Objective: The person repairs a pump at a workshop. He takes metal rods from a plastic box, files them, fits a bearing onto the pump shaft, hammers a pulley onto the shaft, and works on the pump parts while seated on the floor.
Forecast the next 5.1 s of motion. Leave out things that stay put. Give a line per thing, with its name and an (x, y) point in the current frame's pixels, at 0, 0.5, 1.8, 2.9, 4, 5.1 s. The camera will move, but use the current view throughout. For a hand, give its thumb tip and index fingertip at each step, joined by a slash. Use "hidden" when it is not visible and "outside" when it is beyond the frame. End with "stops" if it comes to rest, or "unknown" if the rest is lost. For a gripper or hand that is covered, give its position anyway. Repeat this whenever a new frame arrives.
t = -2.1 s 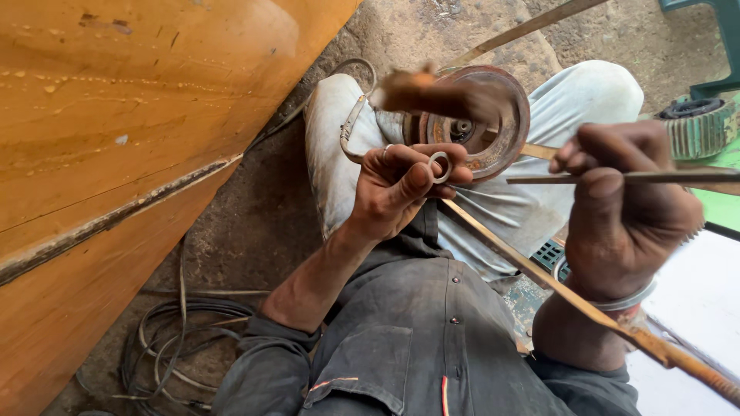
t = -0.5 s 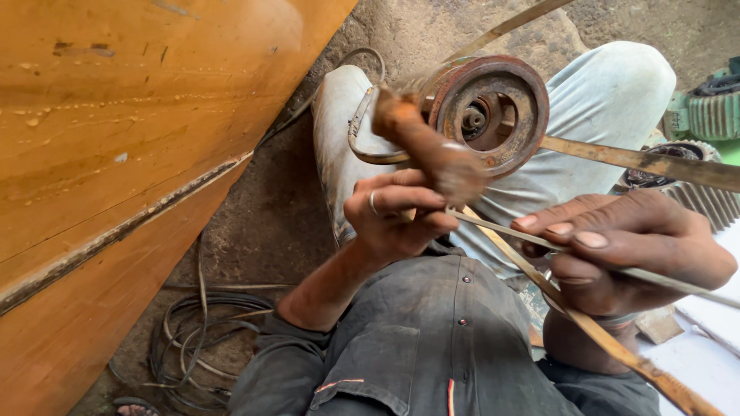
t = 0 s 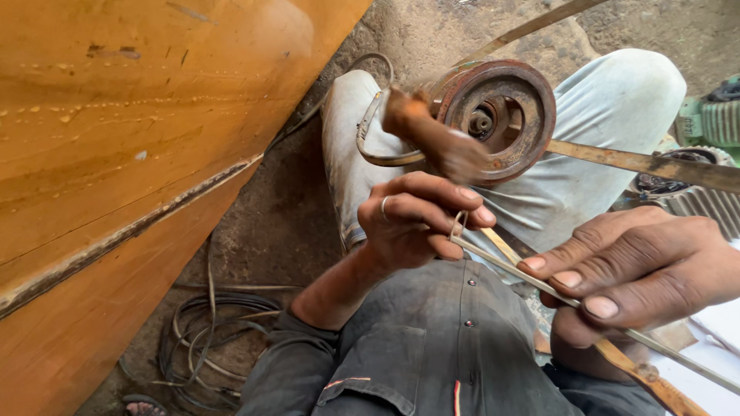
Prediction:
motor with rusty pulley and four metal arms: (488, 122) (488, 122) (488, 122) (473, 117) (476, 117) (481, 122)
thin metal rod: (592, 312) (578, 229) hidden hidden hidden hidden
left hand: (449, 256)/(448, 223) (463, 249)/(444, 228) (393, 202)/(404, 188) (452, 103)/(443, 93) (446, 152)/(437, 160) (435, 46)/(431, 99)
right hand: (586, 329)/(587, 302) (583, 237)/(591, 211) (553, 266)/(544, 244) (507, 280)/(505, 275) (576, 111)/(544, 95) (542, 183)/(521, 165)

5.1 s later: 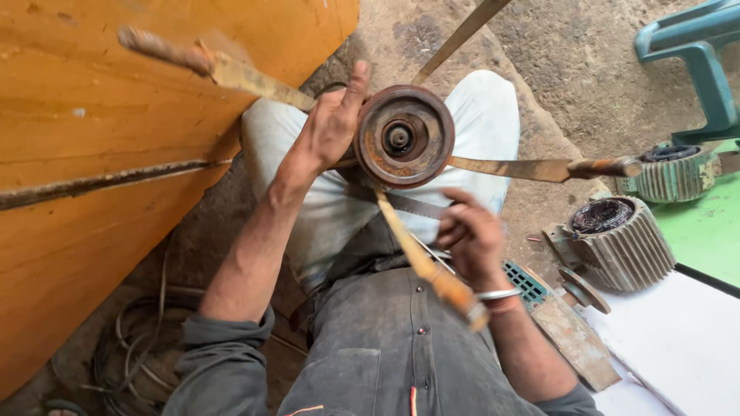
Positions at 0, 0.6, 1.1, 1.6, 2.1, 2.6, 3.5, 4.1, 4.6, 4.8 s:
left hand: (360, 68)/(370, 118) (412, 75)/(385, 127) (410, 73)/(388, 125) (409, 83)/(387, 128) (415, 103)/(383, 133) (412, 117)/(389, 132) (397, 134)/(392, 125) (395, 128)/(393, 125) (402, 96)/(386, 131) (408, 83)/(384, 129)
right hand: (466, 203)/(451, 187) (412, 209)/(397, 171) (417, 203)/(404, 188) (410, 198)/(400, 155) (409, 195)/(403, 177) (407, 196)/(401, 181) (421, 190)/(408, 178) (393, 138)/(409, 112) (424, 183)/(427, 181) (433, 204)/(429, 198)

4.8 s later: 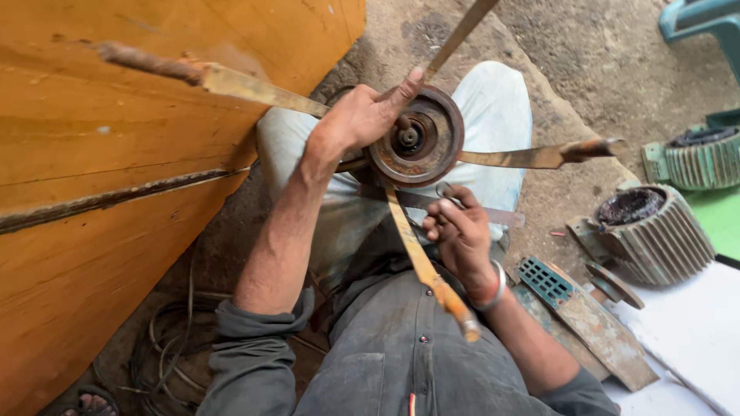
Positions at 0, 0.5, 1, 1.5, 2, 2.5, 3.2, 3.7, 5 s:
left hand: (415, 81)/(395, 129) (422, 76)/(394, 128) (423, 76)/(394, 127) (422, 76)/(397, 123) (401, 140)/(394, 129) (402, 135)/(400, 121) (402, 143)/(399, 127) (415, 110)/(407, 122) (420, 91)/(382, 130)
right hand: (448, 201)/(443, 196) (444, 196)/(431, 188) (427, 191)/(415, 156) (431, 185)/(415, 160) (431, 180)/(417, 183) (430, 188)/(417, 159) (424, 154)/(411, 168) (428, 171)/(419, 172) (417, 200)/(405, 185)

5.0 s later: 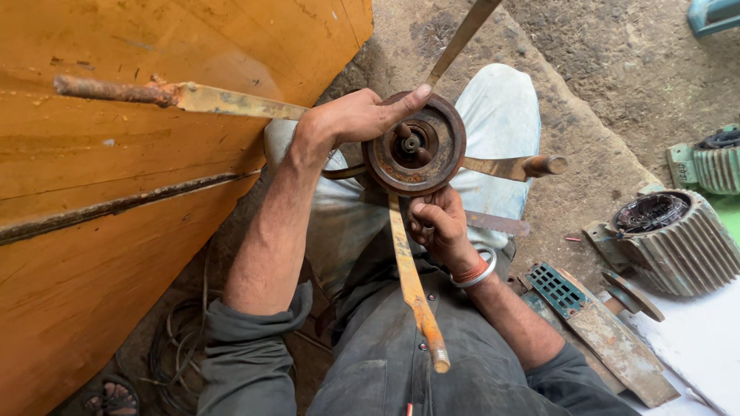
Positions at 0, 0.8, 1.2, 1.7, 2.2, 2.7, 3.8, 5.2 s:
left hand: (423, 97)/(388, 134) (423, 92)/(406, 129) (430, 91)/(403, 133) (419, 142)/(409, 133) (407, 140)/(403, 130) (408, 139)/(405, 129) (417, 147)/(409, 127) (375, 211)/(394, 208)
right hand: (420, 206)/(410, 190) (430, 202)/(420, 190) (428, 205)/(419, 156) (435, 194)/(429, 187) (429, 193)/(429, 203) (430, 191)/(423, 183) (424, 155)/(418, 166) (420, 233)/(418, 217)

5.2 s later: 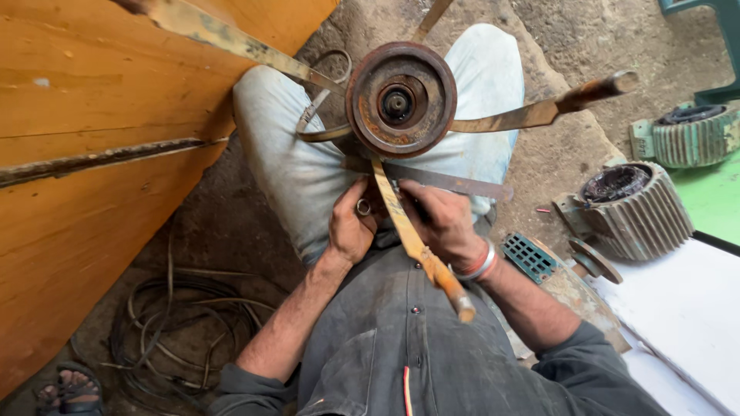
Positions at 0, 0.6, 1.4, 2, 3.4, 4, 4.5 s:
motor with rusty pulley and four metal arms: (399, 103) (399, 103) (399, 103) (405, 99) (420, 99) stops
small metal ring: (363, 207) (379, 212) hidden hidden hidden hidden hidden
thin metal rod: hidden hidden (504, 211) (477, 139) (458, 108) (446, 119) (447, 122)
left hand: (356, 180)/(375, 177) (371, 182)/(399, 179) (328, 157)/(328, 178) (359, 138)/(349, 109) (391, 136)/(382, 58) (374, 141)/(378, 63) (378, 140)/(379, 67)
right hand: (403, 201)/(402, 184) (401, 237)/(393, 200) (500, 216)/(504, 205) (482, 147)/(488, 130) (443, 110)/(440, 96) (433, 119)/(427, 104) (432, 118)/(431, 109)

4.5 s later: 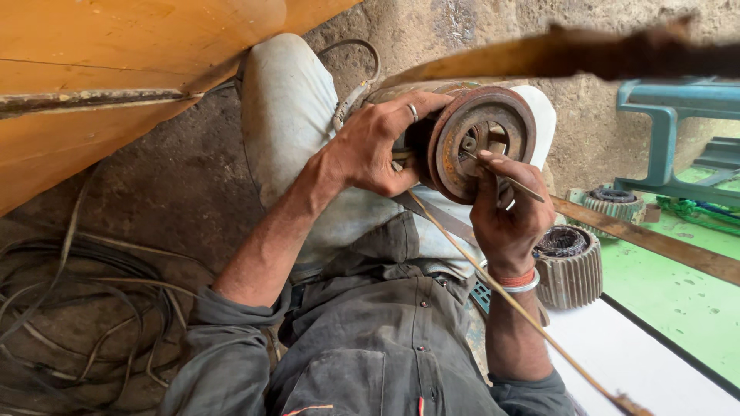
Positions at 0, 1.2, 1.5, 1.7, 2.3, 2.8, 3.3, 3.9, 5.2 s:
thin metal rod: (504, 176) (500, 160) (478, 156) (468, 154) (454, 158) (448, 161) (441, 162) stops
flat metal file: (439, 217) (439, 217) (440, 218) (428, 223) (436, 251) (425, 233) (421, 227) (414, 210) (413, 205)
left hand: (415, 166)/(449, 95) (479, 169)/(507, 156) (474, 163)/(494, 154) (468, 159)/(486, 155) (452, 160)/(476, 158) (439, 154)/(473, 158) (439, 153)/(466, 159) stops
right hand: (485, 164)/(495, 159) (478, 169)/(493, 162) (449, 234)/(461, 224) (437, 241)/(448, 224) (449, 292)/(441, 265) (429, 261)/(431, 227) (425, 258)/(431, 222) (416, 231)/(433, 194) (411, 226)/(427, 191)

